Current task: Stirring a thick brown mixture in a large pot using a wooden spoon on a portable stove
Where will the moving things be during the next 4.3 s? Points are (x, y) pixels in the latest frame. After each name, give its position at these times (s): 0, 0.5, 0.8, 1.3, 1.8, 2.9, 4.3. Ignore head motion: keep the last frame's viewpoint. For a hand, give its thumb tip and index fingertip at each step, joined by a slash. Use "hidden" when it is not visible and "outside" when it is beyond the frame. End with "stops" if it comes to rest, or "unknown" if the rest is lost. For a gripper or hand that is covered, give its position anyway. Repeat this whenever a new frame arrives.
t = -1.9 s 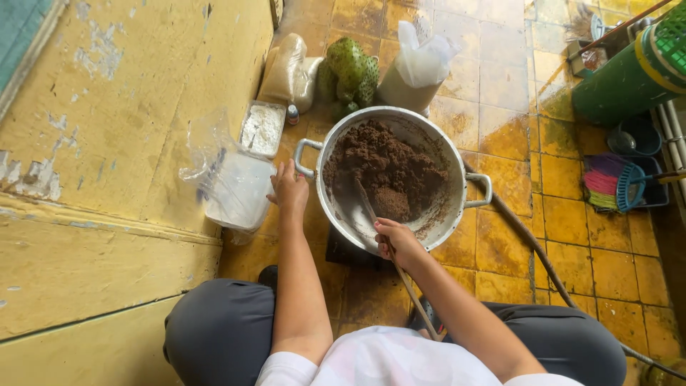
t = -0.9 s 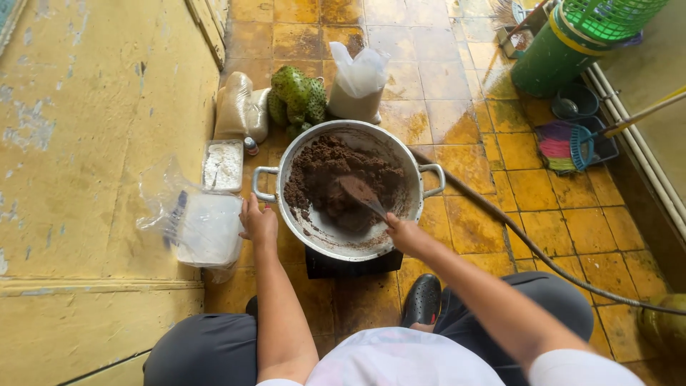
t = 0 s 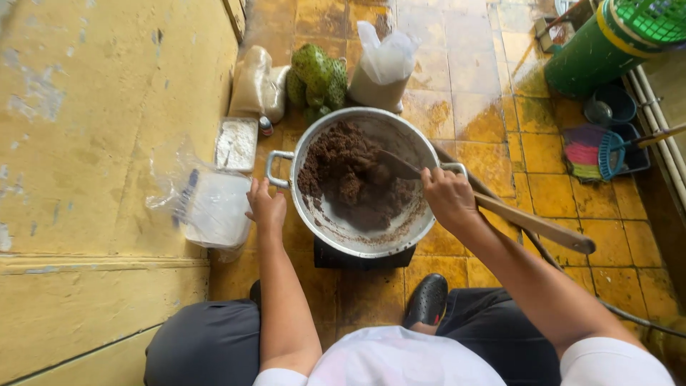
long wooden spoon: (474, 198) (493, 187) (447, 200) (489, 245) (411, 266) (413, 269) (457, 230)
left hand: (278, 197)/(267, 180) (280, 199)/(267, 181) (281, 200)/(266, 180) (280, 198)/(269, 175) (293, 199)/(285, 174) (262, 163)/(261, 154) (269, 190)/(259, 185)
right hand: (433, 184)/(427, 176) (438, 181)/(432, 179) (417, 195)/(413, 191) (445, 238)/(446, 228) (376, 229)/(383, 224) (410, 233)/(415, 226) (435, 235)/(433, 224)

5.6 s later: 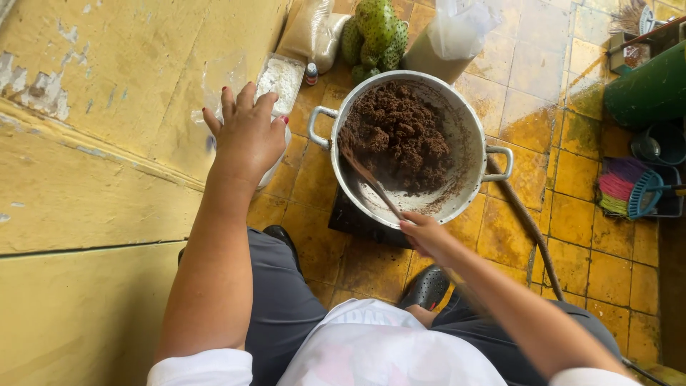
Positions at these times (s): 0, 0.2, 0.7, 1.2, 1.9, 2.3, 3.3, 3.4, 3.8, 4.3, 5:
long wooden spoon: (420, 235) (402, 226) (474, 193) (501, 187) (509, 221) (485, 215) (506, 113) (505, 104) (502, 105) (469, 148) (445, 174)
left hand: (277, 121)/(276, 96) (277, 126)/(275, 102) (291, 129)/(286, 106) (287, 124)/(284, 104) (298, 132)/(292, 109) (299, 133)/(296, 111) (279, 140)/(274, 131) (276, 141)/(272, 127) (273, 144)/(266, 134) (270, 145)/(263, 129) (285, 142)/(281, 119)
right hand: (401, 223)/(399, 213) (393, 202)/(384, 199) (449, 185)/(456, 172) (482, 186)/(477, 166) (484, 192)/(488, 205) (467, 211)/(462, 198) (495, 111)/(470, 107) (490, 106)/(461, 95) (488, 104)/(454, 98) (456, 147)/(441, 127) (436, 174)/(414, 159)

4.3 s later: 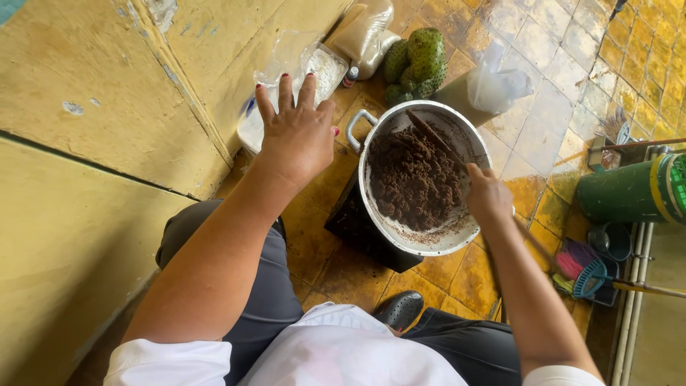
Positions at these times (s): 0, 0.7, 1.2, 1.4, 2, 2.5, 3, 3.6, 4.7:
long wooden spoon: (488, 193) (464, 210) (470, 239) (473, 243) (483, 269) (511, 280) (522, 289) (494, 251) (510, 229)
left hand: (331, 130)/(326, 113) (346, 133)/(345, 109) (331, 129)/(333, 106) (331, 124)/(330, 104) (327, 126)/(329, 103) (328, 130)/(324, 106) (325, 128)/(321, 104) (318, 128)/(313, 107) (320, 150)/(319, 136)
right hand: (476, 189)/(467, 166) (456, 207)/(440, 187) (463, 239)/(438, 205) (467, 239)/(444, 205) (461, 262)/(449, 234) (505, 275)/(482, 246) (513, 282)/(489, 258) (487, 245)/(468, 225) (504, 224)/(490, 209)

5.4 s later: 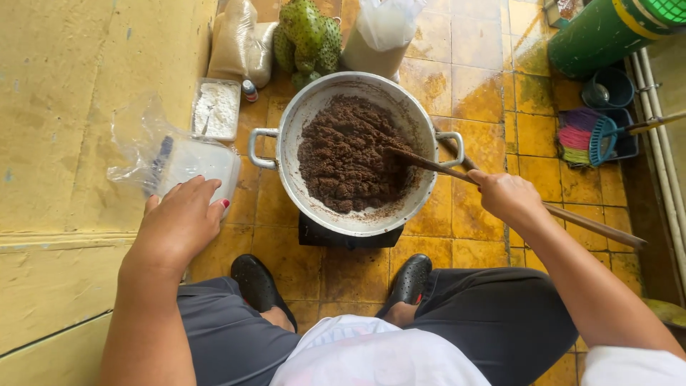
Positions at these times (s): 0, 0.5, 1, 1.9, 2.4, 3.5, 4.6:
long wooden spoon: (506, 193) (501, 209) (491, 211) (471, 206) (481, 196) (443, 170) (478, 165)
left hand: (219, 199)/(217, 183) (222, 195)/(219, 180) (228, 192)/(225, 179) (226, 191)/(223, 177) (228, 189)/(226, 176) (216, 193)/(217, 179) (209, 186)/(203, 175)
right hand: (485, 189)/(472, 176) (475, 201)/(459, 190) (462, 203)/(445, 197) (441, 203)/(425, 197) (445, 196)/(432, 191) (431, 173)/(421, 162) (452, 164)/(441, 156)

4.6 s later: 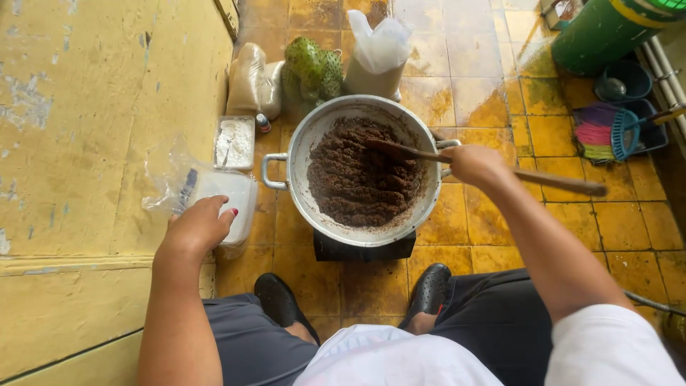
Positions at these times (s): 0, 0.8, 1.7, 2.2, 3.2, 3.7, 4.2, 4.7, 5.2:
long wooden spoon: (480, 167) (483, 161) (472, 163) (500, 142) (485, 145) (500, 150) (494, 158) (506, 170) (510, 168)
left hand: (229, 208)/(224, 200) (250, 205)/(243, 195) (277, 195)/(271, 184) (275, 193)/(269, 182) (279, 192)/(272, 181) (274, 187)/(267, 179) (274, 190)/(268, 179) (284, 189)/(276, 183) (281, 192)/(274, 188)
right hand: (453, 168)/(443, 163) (455, 164)/(448, 167) (445, 167)/(446, 172) (464, 148)/(466, 152) (459, 143)/(456, 148) (467, 157)/(455, 156) (464, 162)/(450, 154) (475, 171)/(457, 162) (477, 169)/(456, 160)

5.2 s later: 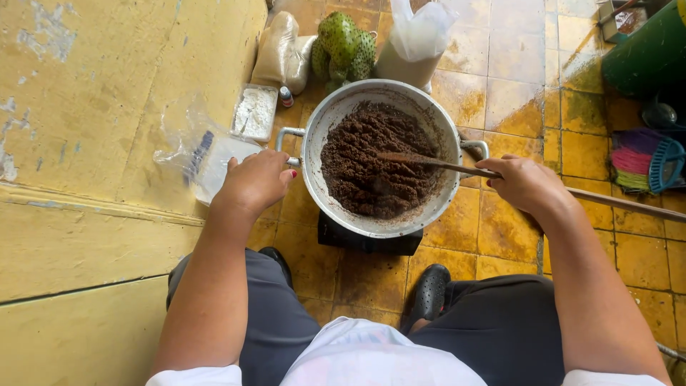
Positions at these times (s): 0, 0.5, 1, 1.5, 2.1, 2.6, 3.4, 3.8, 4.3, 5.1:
right hand: (497, 179)/(476, 166) (497, 180)/(478, 166) (504, 181)/(487, 164) (506, 181)/(488, 167) (512, 178)/(491, 166) (511, 179)/(490, 166) stops

